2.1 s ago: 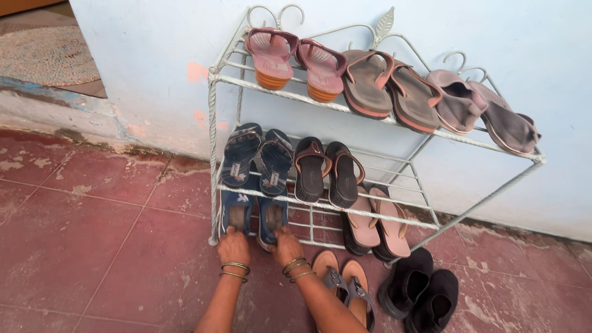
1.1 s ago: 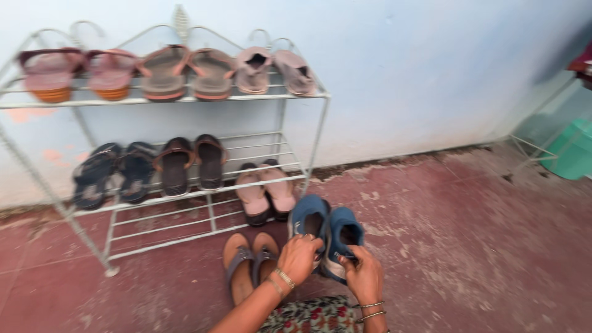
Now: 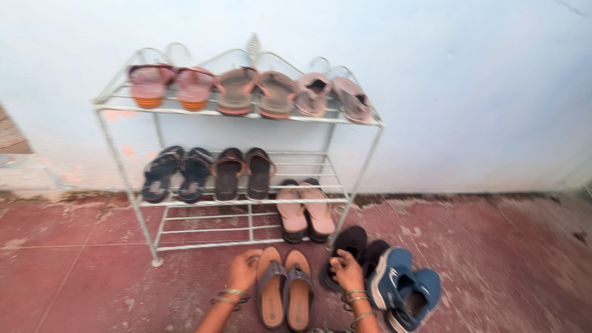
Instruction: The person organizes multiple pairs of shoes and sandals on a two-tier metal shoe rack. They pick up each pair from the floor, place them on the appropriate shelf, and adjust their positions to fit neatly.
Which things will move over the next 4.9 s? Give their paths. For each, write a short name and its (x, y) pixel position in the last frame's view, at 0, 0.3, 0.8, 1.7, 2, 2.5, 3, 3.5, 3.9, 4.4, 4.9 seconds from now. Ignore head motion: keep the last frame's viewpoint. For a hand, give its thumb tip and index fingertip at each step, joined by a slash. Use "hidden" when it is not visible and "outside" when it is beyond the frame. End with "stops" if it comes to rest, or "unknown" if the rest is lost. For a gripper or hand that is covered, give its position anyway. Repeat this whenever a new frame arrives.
pale pink flip-flop: (318, 209) (318, 209) (315, 226) (234, 287) stops
pale pink flip-flop: (290, 209) (290, 209) (290, 209) (271, 222) (235, 248) (172, 303) stops
black closed sandal: (292, 234) (292, 234) (292, 234) (292, 234) (292, 234) (292, 234) (279, 242) (382, 265) (431, 306) (433, 287) (433, 287)
black closed sandal: (318, 237) (318, 237) (318, 237) (318, 237) (318, 237) (316, 210) (312, 240) (414, 295) (452, 322) hidden hidden
left hand: (257, 259)/(262, 254) (202, 280)/(205, 273) (241, 270)/(241, 267) (234, 306)/(229, 298) (233, 255)/(214, 252) (188, 295)/(148, 309) (279, 263)/(265, 261) (384, 310)/(372, 281) (423, 328)/(418, 308) (259, 260)/(263, 253) (180, 248)/(188, 246)
right hand: (332, 259)/(338, 251) (323, 225)/(314, 234) (307, 244)/(304, 243) (272, 231)/(269, 238) (252, 272)/(252, 271) (292, 247)/(298, 225) (292, 279)/(295, 262) outside/(395, 317) outside/(437, 326) (359, 278)/(366, 260) (248, 185)/(267, 171)

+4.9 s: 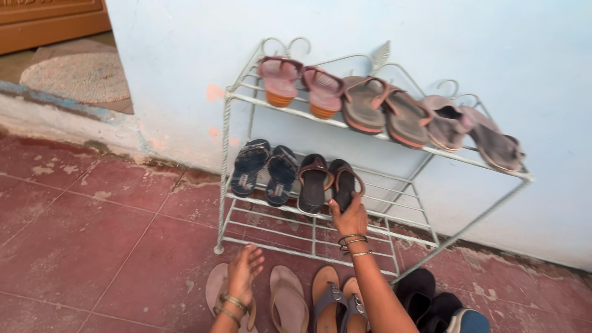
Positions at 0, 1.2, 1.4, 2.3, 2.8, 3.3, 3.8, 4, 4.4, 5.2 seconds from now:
black sandal with maroon strap: (344, 185) (242, 279) (249, 284) (280, 305) (267, 311) (255, 297) stops
black sandal with maroon strap: (313, 183) (321, 197) (321, 240) (312, 300) (300, 301) (300, 287) stops
navy patterned flip-flop: (280, 175) (280, 175) (280, 175) (280, 175) (280, 175) (280, 175) (274, 189) (249, 218) (208, 245) (210, 277)
navy patterned flip-flop: (249, 167) (249, 167) (249, 167) (249, 167) (249, 167) (249, 167) (249, 167) (249, 167) (256, 168) (241, 280)
left hand: (249, 248)/(255, 247) (260, 282)/(246, 282) (262, 293)/(247, 285) (282, 301)/(275, 297) (268, 299)/(244, 284) (263, 265)/(256, 252) (245, 236)/(245, 229) (253, 249)/(246, 239) (209, 261)/(200, 264) (203, 276)/(202, 277)
right hand: (332, 201)/(355, 190) (319, 222)/(340, 216) (323, 278)/(344, 273) (313, 327)/(332, 326) outside/(306, 324) (282, 217)/(300, 205) (276, 218)/(291, 204) (260, 250)/(269, 237) (249, 177)/(267, 174) (240, 306)/(245, 304)

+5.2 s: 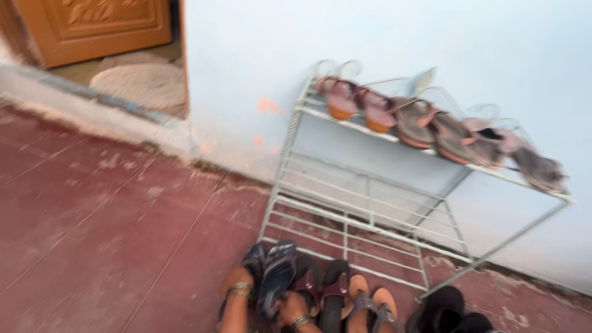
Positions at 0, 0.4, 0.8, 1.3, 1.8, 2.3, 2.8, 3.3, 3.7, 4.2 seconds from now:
navy patterned flip-flop: (248, 273) (242, 263) stops
navy patterned flip-flop: (277, 277) (272, 263) stops
mauve slip-on shoe: (487, 142) (487, 142) (487, 142) (489, 137) (531, 197) (418, 295) (396, 280) (380, 262) (382, 249) (387, 242)
mauve slip-on shoe: (536, 165) (536, 165) (531, 155) (527, 154) (536, 200) (433, 294) (417, 285) (413, 265) (412, 267) (413, 257)
left hand: (242, 271)/(240, 272) (279, 260)/(277, 250) (468, 203)/(473, 178) (483, 151)/(487, 146) (497, 225)/(517, 215) outside (396, 318)/(393, 307) (383, 295)/(380, 288) (387, 278)/(384, 271) (390, 274)/(391, 267)
right hand: (276, 302)/(279, 300) (446, 202)/(442, 201) (521, 179)/(553, 165) (523, 174)/(543, 171) (521, 249)/(534, 248) (412, 327)/(422, 328) (408, 309)/(416, 310) (410, 285)/(421, 287) (419, 287)/(416, 287) (411, 282)/(422, 276)

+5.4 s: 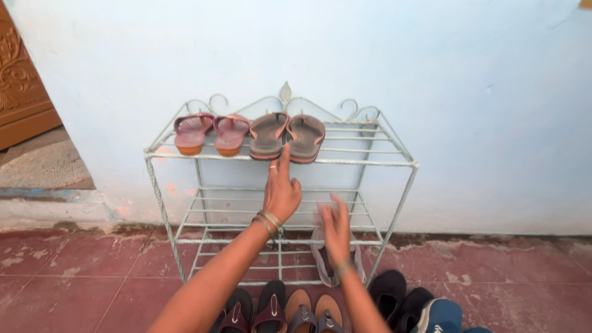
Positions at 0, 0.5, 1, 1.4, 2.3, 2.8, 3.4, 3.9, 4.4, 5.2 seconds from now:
grey flip-flop with coral trim: (304, 138) (317, 147) (308, 278) (287, 287) (303, 259) stops
grey flip-flop with coral trim: (267, 136) (267, 136) (267, 136) (267, 136) (267, 136) (267, 136) (270, 137) (271, 141) (263, 267) (271, 252)
left hand: (293, 178)/(287, 144) (307, 189)/(301, 179) (306, 326)/(302, 301) (294, 320)/(289, 311) (295, 278)/(292, 267) (273, 233)/(269, 226) (265, 148)/(271, 165) (264, 167)/(269, 175) (280, 319)/(275, 308) (271, 273)/(267, 268)
right hand: (325, 211)/(331, 197) (321, 184)/(321, 178) (313, 321)/(318, 305) (302, 318)/(304, 309) (316, 298)/(316, 288) (304, 297)/(304, 280) (275, 173)/(281, 142) (285, 182)/(288, 165) (272, 325)/(269, 314) (275, 267)/(272, 277)

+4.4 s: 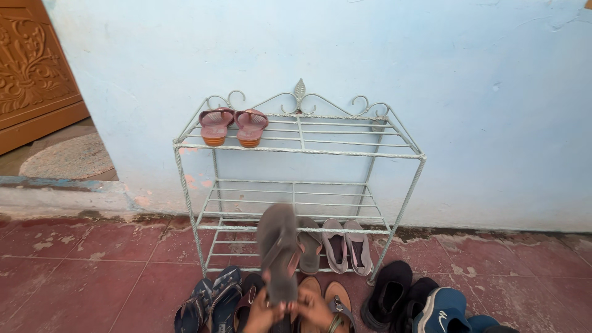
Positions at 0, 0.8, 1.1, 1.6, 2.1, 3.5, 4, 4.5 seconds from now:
grey flip-flop with coral trim: (278, 252) (284, 241) stops
pink sandal with orange heel: (251, 128) (251, 128) (251, 128) (251, 128) (256, 127) (253, 264) (258, 239) (253, 238)
left hand: (294, 298)/(289, 289) (283, 260)/(279, 256) (280, 262)/(279, 257) (277, 267)/(278, 260) (251, 143)/(239, 128) (267, 294)/(254, 290) (257, 281)/(252, 275) (256, 281)/(253, 275)
right hand: (286, 303)/(283, 295) (288, 254)/(285, 263) (291, 261)/(288, 265) (287, 243)/(284, 239) (258, 154)/(269, 133) (261, 296)/(256, 288) (262, 261)/(261, 254) (280, 259)/(293, 254)

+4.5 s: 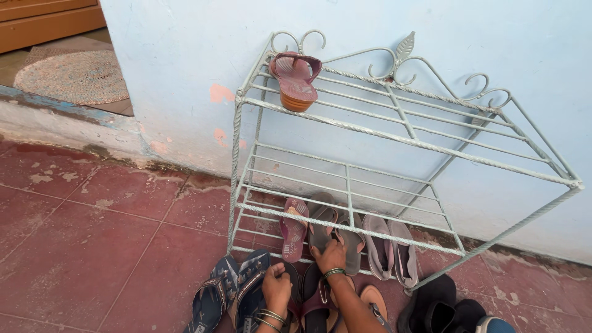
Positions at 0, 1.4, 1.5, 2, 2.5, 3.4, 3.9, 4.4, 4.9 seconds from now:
pink sandal with orange heel: (293, 229) (293, 229) (293, 229) (293, 229) (293, 229) (293, 229) (293, 229) (293, 218) (293, 217)
pink sandal with orange heel: (295, 80) (292, 69) (295, 73) (280, 237) (271, 219) (257, 216) (257, 214) (252, 215) (252, 215)
left hand: (286, 273)/(282, 264) (277, 181)/(279, 168) (280, 171)/(283, 159) (273, 270)/(282, 258) (253, 251)/(248, 246) (267, 278)/(257, 267) (274, 279)/(261, 269) stops
right hand: (311, 247)/(327, 244) (272, 105)/(299, 60) (275, 102)/(297, 78) (295, 299)/(303, 279) (264, 243)/(279, 225) (262, 233)/(271, 226) (258, 236)/(271, 215) (273, 228)/(283, 217) (284, 244)/(296, 224)

